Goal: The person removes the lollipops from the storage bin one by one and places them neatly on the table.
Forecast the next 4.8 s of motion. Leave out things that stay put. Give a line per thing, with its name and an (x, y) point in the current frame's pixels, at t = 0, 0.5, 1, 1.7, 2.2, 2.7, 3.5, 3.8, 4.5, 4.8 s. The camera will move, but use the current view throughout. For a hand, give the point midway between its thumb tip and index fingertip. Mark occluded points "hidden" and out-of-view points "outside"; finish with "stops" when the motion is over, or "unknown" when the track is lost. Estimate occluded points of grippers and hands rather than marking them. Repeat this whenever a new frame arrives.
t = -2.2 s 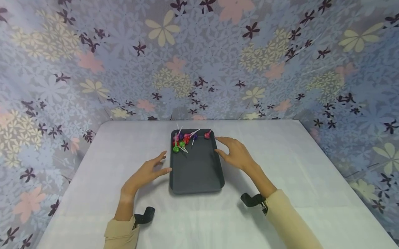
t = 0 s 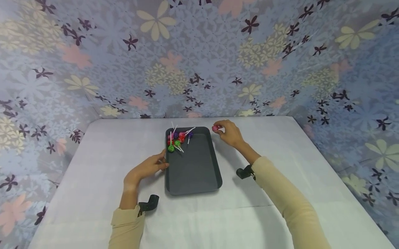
pink lollipop: (216, 129) (221, 135) (222, 136) (222, 136) hidden hidden (222, 136) stops
right hand: (218, 129) (225, 135) (226, 135) (227, 135) (217, 131) (200, 130) (184, 139) (185, 139) (186, 140) (187, 137)

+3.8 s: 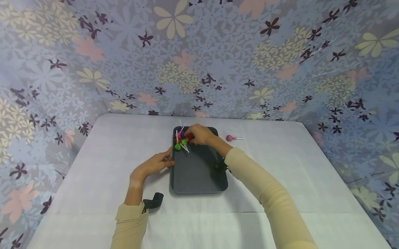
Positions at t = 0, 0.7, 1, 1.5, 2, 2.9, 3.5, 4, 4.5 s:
red lollipop: (188, 139) (188, 140) (190, 137) (220, 134) (232, 145) (233, 150) stops
right hand: (192, 139) (193, 140) (195, 137) (223, 135) (235, 145) (237, 149) (236, 146) (216, 136) (205, 139)

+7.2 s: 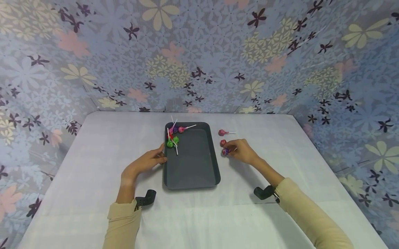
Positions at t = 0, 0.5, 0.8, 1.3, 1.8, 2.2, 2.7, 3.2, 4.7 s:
right hand: (231, 151) (231, 152) (230, 153) (230, 153) (224, 144) (199, 138) (185, 137) (182, 138) (180, 141)

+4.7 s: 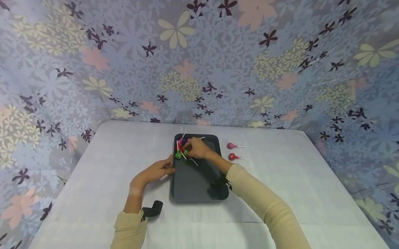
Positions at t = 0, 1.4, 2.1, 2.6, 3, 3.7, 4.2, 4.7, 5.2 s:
green lollipop: (186, 152) (198, 154) (209, 159) (215, 158) (223, 163) (234, 172) (235, 178) stops
left hand: (180, 161) (180, 161) (180, 161) (180, 161) (180, 161) (180, 160) (180, 160) (182, 170) (183, 181)
right hand: (189, 152) (200, 155) (212, 159) (219, 159) (227, 163) (238, 172) (239, 178) stops

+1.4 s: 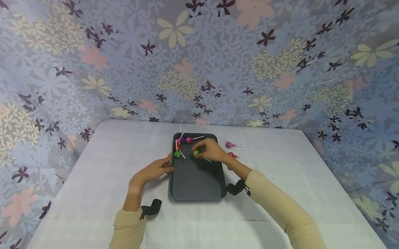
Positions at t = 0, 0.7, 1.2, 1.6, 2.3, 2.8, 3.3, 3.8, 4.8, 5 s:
green lollipop: (196, 153) (207, 158) (214, 157) (221, 162) (233, 170) (234, 177) stops
left hand: (179, 160) (179, 160) (179, 160) (179, 160) (179, 159) (179, 159) (181, 169) (182, 180) (181, 173) (181, 173)
right hand: (199, 154) (210, 158) (217, 157) (225, 162) (236, 171) (238, 177) (239, 178) (239, 177) (220, 153) (210, 148)

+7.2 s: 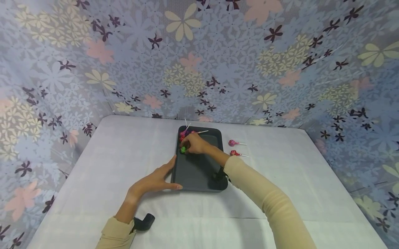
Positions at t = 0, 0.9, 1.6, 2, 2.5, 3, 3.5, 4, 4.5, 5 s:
green lollipop: (183, 149) (185, 150) (195, 157) (205, 160) (219, 164) (234, 174) (240, 185) stops
right hand: (188, 150) (189, 150) (199, 157) (210, 160) (223, 164) (238, 175) (244, 185) (244, 189) (245, 188) (244, 176)

